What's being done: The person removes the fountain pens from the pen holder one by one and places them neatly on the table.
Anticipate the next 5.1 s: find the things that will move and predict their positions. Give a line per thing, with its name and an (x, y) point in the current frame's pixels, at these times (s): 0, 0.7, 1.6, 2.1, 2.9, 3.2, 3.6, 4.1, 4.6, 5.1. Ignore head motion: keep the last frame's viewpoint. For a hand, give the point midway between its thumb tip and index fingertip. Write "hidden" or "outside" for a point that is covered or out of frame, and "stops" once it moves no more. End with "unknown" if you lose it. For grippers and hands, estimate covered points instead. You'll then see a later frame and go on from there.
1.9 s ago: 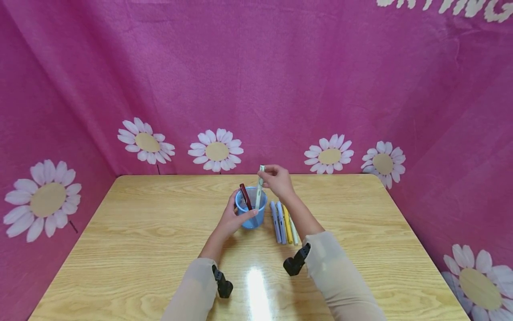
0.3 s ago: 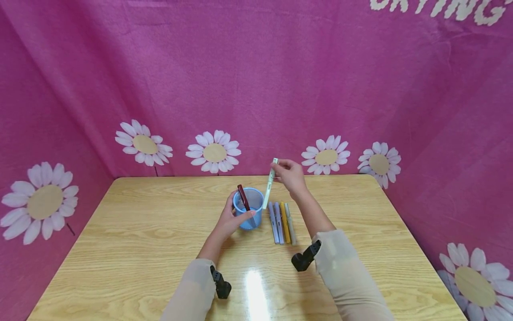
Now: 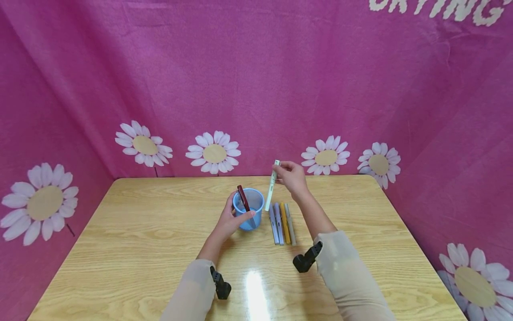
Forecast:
pale green fountain pen: (272, 185) (279, 189) (286, 195) (292, 199) (298, 208) (300, 211) (300, 216) (299, 219) stops
right hand: (277, 165) (283, 169) (290, 174) (294, 178) (300, 186) (301, 190) (301, 194) (300, 197) (298, 200) (297, 201)

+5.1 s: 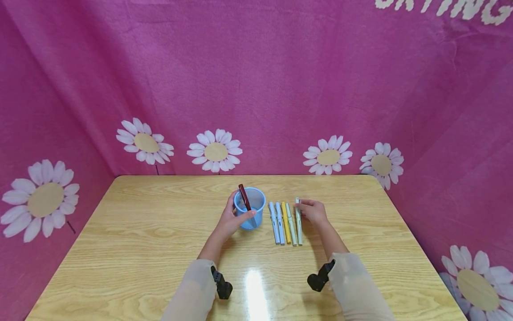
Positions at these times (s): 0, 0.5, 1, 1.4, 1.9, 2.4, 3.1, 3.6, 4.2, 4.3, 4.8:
right hand: (299, 201) (297, 202) (297, 203) (295, 204) (295, 204) (294, 205) (294, 202) (288, 194) (275, 187) (273, 187) (262, 187)

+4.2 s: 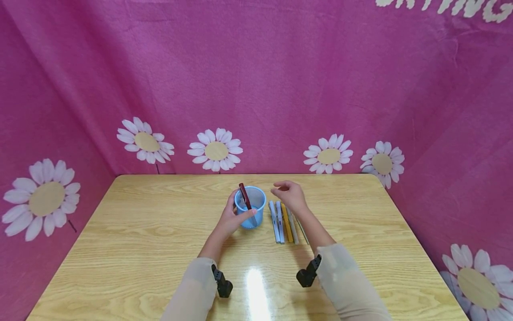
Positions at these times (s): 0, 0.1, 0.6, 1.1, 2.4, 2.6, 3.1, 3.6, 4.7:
dark red fountain pen: (247, 202) (247, 202) (247, 202) (247, 202) (247, 202) (246, 200) (245, 200) (245, 200) (255, 186)
right hand: (276, 186) (274, 186) (263, 186) (256, 186) (245, 187) (245, 188) (244, 191) (244, 189) (256, 169)

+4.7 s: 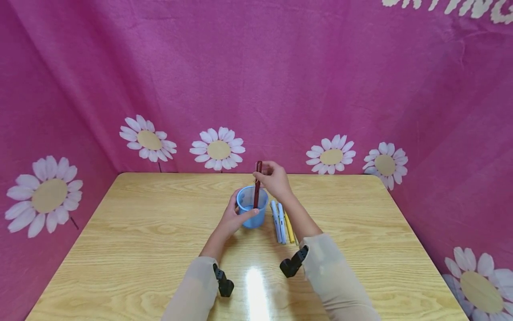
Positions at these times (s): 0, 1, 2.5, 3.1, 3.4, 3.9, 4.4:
dark red fountain pen: (257, 185) (270, 178) (298, 191) (306, 199) (309, 203) (314, 211) (313, 217)
right hand: (259, 169) (271, 160) (296, 173) (303, 180) (306, 185) (312, 191) (311, 197)

